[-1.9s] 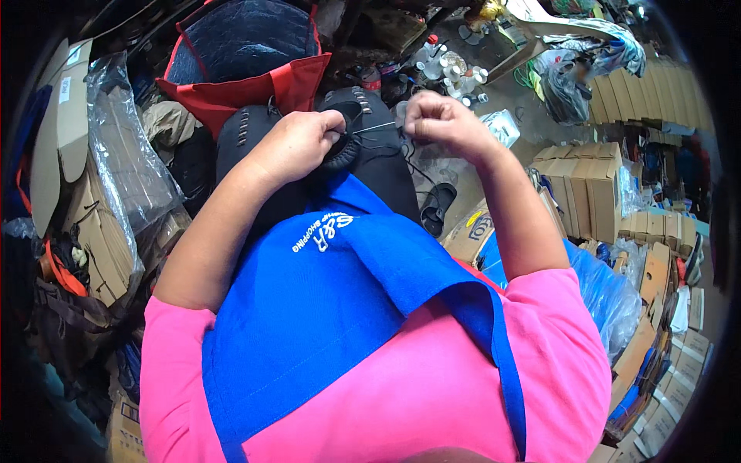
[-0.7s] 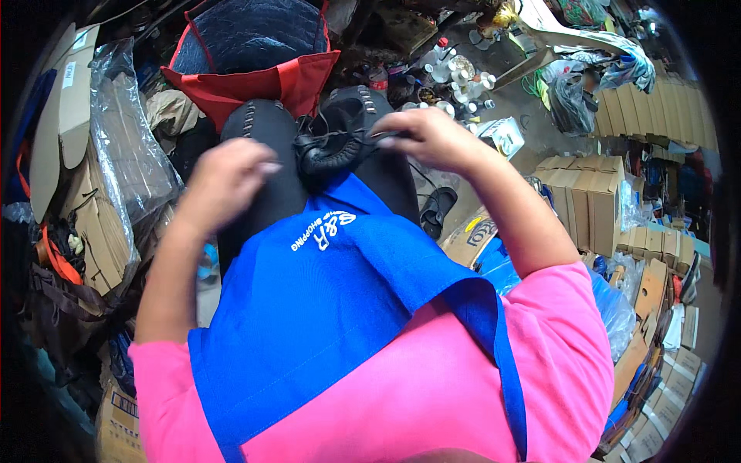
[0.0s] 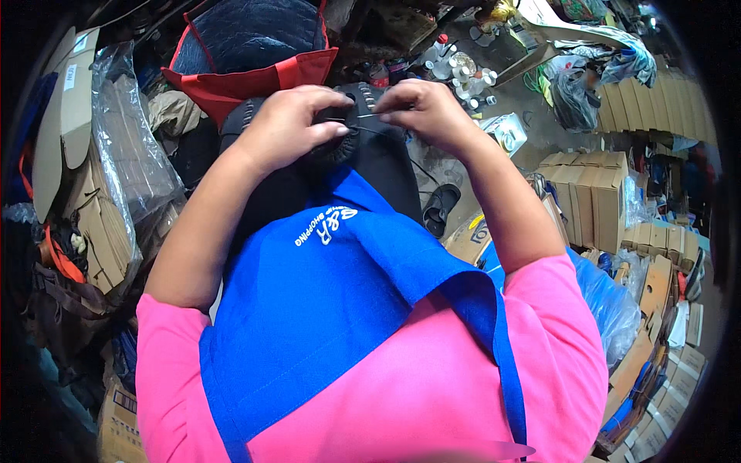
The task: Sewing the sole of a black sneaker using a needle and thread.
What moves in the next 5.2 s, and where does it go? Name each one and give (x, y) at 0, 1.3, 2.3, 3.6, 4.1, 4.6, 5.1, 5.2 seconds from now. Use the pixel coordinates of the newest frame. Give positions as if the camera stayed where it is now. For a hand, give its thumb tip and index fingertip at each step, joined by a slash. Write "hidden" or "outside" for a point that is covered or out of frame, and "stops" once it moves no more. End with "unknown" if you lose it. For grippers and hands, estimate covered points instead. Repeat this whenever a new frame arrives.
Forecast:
metal sewing needle: (369, 115) (367, 122) hidden hidden (371, 128) (368, 128) (368, 126) (362, 128)
black thread: (380, 132) (374, 131) (368, 127) (373, 143) (389, 149) (381, 140) (376, 135) (371, 137)
left hand: (341, 132)/(346, 104) (337, 123)/(339, 101) (286, 75)/(291, 98) (364, 128)/(358, 122) (353, 120)/(365, 116) (352, 124)/(367, 119) stops
right hand: (387, 119)/(379, 107) (374, 125)/(368, 127) (443, 87)/(441, 114) (384, 150)/(406, 152) (401, 141)/(388, 130) (397, 138)/(381, 127) (389, 132)/(376, 125) (373, 137)/(368, 132)

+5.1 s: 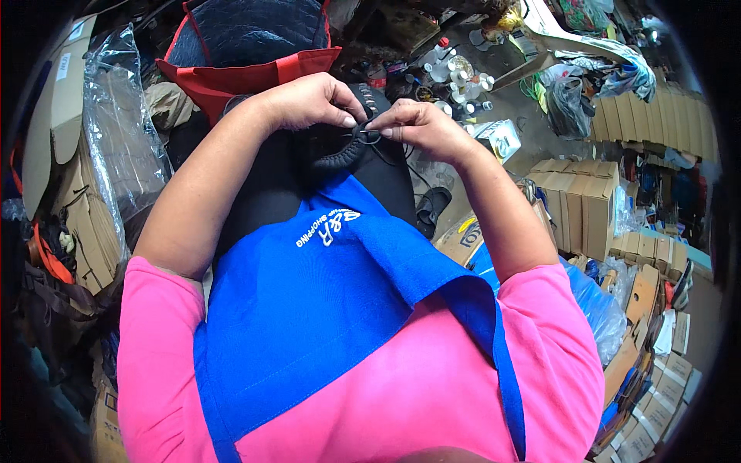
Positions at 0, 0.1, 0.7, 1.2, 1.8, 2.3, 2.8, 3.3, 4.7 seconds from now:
metal sewing needle: (362, 128) (357, 131) (347, 127) (349, 131) (347, 127) (343, 129) (332, 131) hidden hidden
metal sewing needle: hidden hidden (325, 134) (340, 131) (345, 132) (358, 131) (370, 122) (382, 118) hidden
black thread: (370, 138) (366, 140) (361, 141) (365, 139) (362, 140) (240, 129) (371, 146) (378, 127) (359, 128)
left hand: (349, 130)/(362, 122) (350, 129)/(361, 122) (302, 144)/(316, 133) (315, 135)/(327, 125) (325, 134)/(340, 122) (341, 139)/(338, 130) (317, 138)/(317, 130) (338, 133)/(331, 130) unknown
right hand: (384, 136)/(371, 128) (368, 140)/(362, 135) (380, 154)/(365, 135) (383, 134)/(365, 127) (379, 142)/(360, 130) (363, 136)/(357, 126) (375, 137)/(376, 133) (409, 86)/(414, 75) (538, 164)/(538, 159)

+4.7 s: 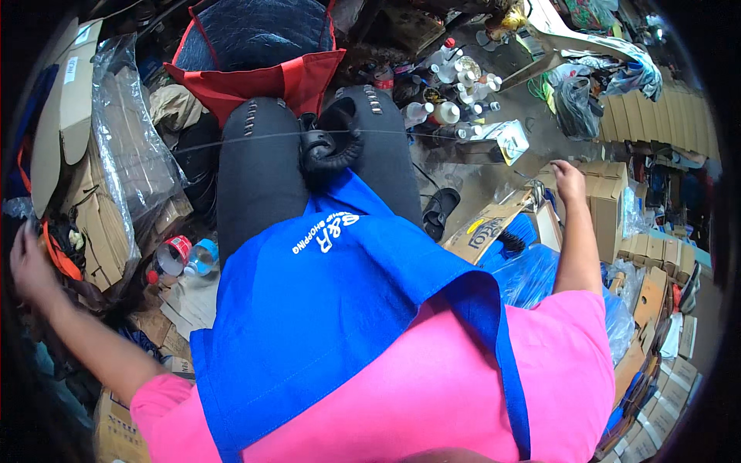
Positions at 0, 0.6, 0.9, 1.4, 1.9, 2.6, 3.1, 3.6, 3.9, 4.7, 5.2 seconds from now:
metal sewing needle: hidden (365, 122) (361, 130) (365, 133) hidden hidden hidden hidden hidden (380, 136) (368, 141)
black thread: (368, 131) (374, 134) (374, 136) (367, 142) (366, 133) (378, 130) (373, 134) (373, 134) (378, 154) (391, 157) (377, 153)
right hand: (546, 167)/(546, 162) (385, 120)/(378, 113) (381, 133)/(374, 125) (389, 134)/(373, 134) (382, 134)/(379, 127) (433, 86)/(430, 112) (443, 120)/(443, 91) (362, 133)/(373, 143) (357, 118)/(376, 121) (404, 153)/(394, 142) (397, 152)/(383, 140)

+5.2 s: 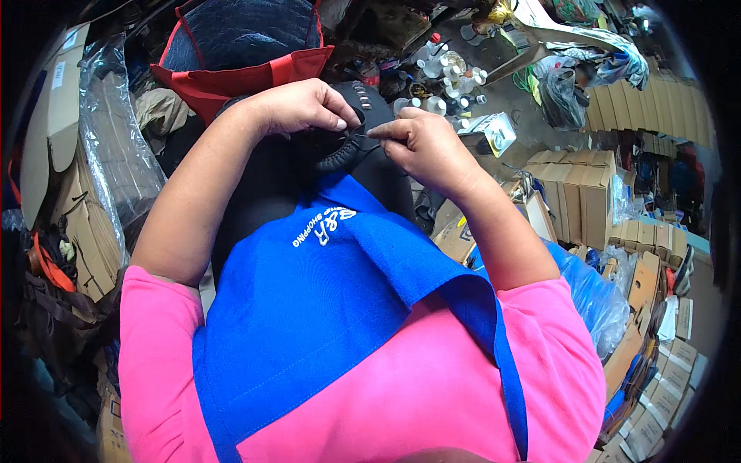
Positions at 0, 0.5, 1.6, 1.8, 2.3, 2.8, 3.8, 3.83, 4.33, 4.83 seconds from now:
metal sewing needle: hidden hidden hidden hidden (331, 143) (339, 134) (357, 134) (357, 133) (367, 128) (382, 131)
metal sewing needle: (360, 135) (363, 135) (361, 135) (355, 134) (347, 130) (348, 134) (343, 133) (343, 132) (332, 132) hidden
black thread: (368, 148) (369, 149) (367, 149) (367, 149) (365, 151) (230, 135) (234, 131) (234, 130) (355, 135) (371, 147)
left hand: (344, 130)/(357, 127) (349, 128)/(359, 127) (348, 133)/(362, 128) (348, 133)/(361, 126) (296, 146)/(316, 131) (310, 138)/(327, 128) (335, 140)/(341, 127) (336, 140)/(341, 129) (319, 138)/(316, 132) (334, 135)/(341, 127)
right hand: (390, 146)/(375, 135) (389, 148)/(375, 137) (387, 144)/(370, 134) (378, 147)/(364, 136) (381, 156)/(364, 138) (386, 143)/(364, 134) (367, 144)/(357, 129) (366, 143)/(357, 129) (376, 133)/(380, 127) (402, 114)/(407, 110)

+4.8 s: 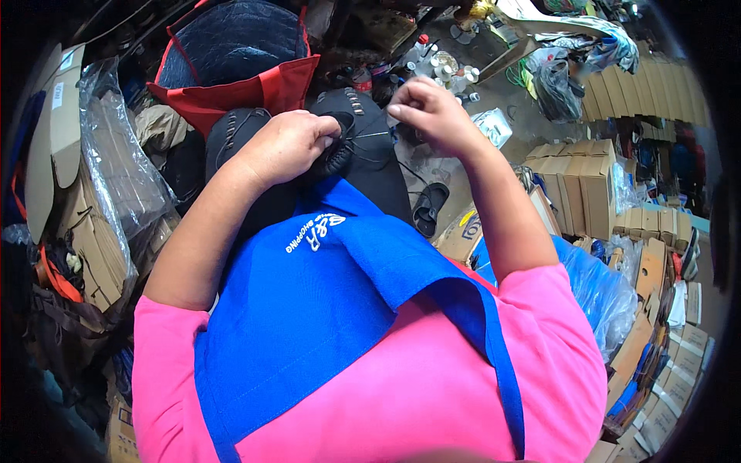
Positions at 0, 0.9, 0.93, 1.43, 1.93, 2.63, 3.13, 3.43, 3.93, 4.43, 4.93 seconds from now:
black sneaker: (329, 144) (315, 143) (315, 143) (315, 143) (315, 143) (321, 145) (325, 148) (320, 148) (314, 143) stops
metal sewing needle: (374, 134) (421, 91) (415, 86) (452, 119) (399, 126) (349, 135) (347, 138) hidden hidden hidden hidden
black thread: (365, 150) (253, 155) (252, 152) (264, 140) (365, 136) (357, 142) (357, 149) (348, 139) (349, 142) (347, 133) (356, 133)
left hand: (327, 140)/(333, 133) (195, 161)/(198, 156) (191, 154)/(193, 151) (126, 184)/(123, 177) (272, 145)/(281, 117) (334, 137)/(335, 134) (334, 143)/(350, 133) (332, 140)/(349, 130) (282, 162)/(282, 142) (250, 80)/(255, 110) (201, 147)/(195, 105)
right hand: (393, 116)/(397, 112) (434, 102)/(429, 101) (433, 87)/(429, 89) (463, 125)/(459, 115) (410, 130)/(398, 118) (360, 137)/(355, 130) (374, 144)/(361, 141) (361, 136)/(359, 135) (359, 146)/(368, 135) (419, 85)/(419, 115) (412, 103)/(407, 75)

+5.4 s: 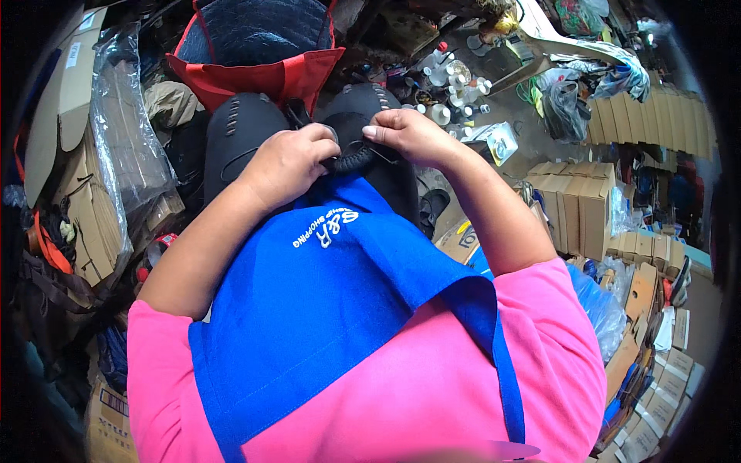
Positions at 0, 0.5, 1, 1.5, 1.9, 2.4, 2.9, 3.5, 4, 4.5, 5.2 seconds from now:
metal sewing needle: hidden hidden (386, 133) (369, 139) (367, 137) (352, 138) (350, 135) (353, 135) (356, 138) (353, 135) (350, 137)
metal sewing needle: hidden hidden hidden hidden hidden hidden hidden (337, 134) (346, 137) (349, 139) (361, 138)
black thread: (384, 157) (358, 149) (373, 147) (363, 148) (355, 144) (350, 146) (278, 141) (368, 152) stops
left hand: (319, 170)/(331, 151) (354, 129)/(356, 120) (356, 130)/(355, 126) (350, 133)/(364, 129) (354, 133)/(368, 130) (350, 137)/(364, 131) (254, 110)/(256, 103) (313, 143)/(325, 133) (318, 141)/(334, 130) (328, 142)/(343, 129) (336, 139)/(337, 130)
right hand: (360, 136)/(377, 143) (361, 149)/(376, 154) (405, 151)/(402, 145) (395, 148)/(380, 136) (389, 149)/(379, 135) (371, 148)/(367, 140) (381, 159)/(366, 140) (382, 164)/(368, 144) (386, 145)/(368, 136) (379, 149)/(363, 137) (365, 142)/(367, 138)

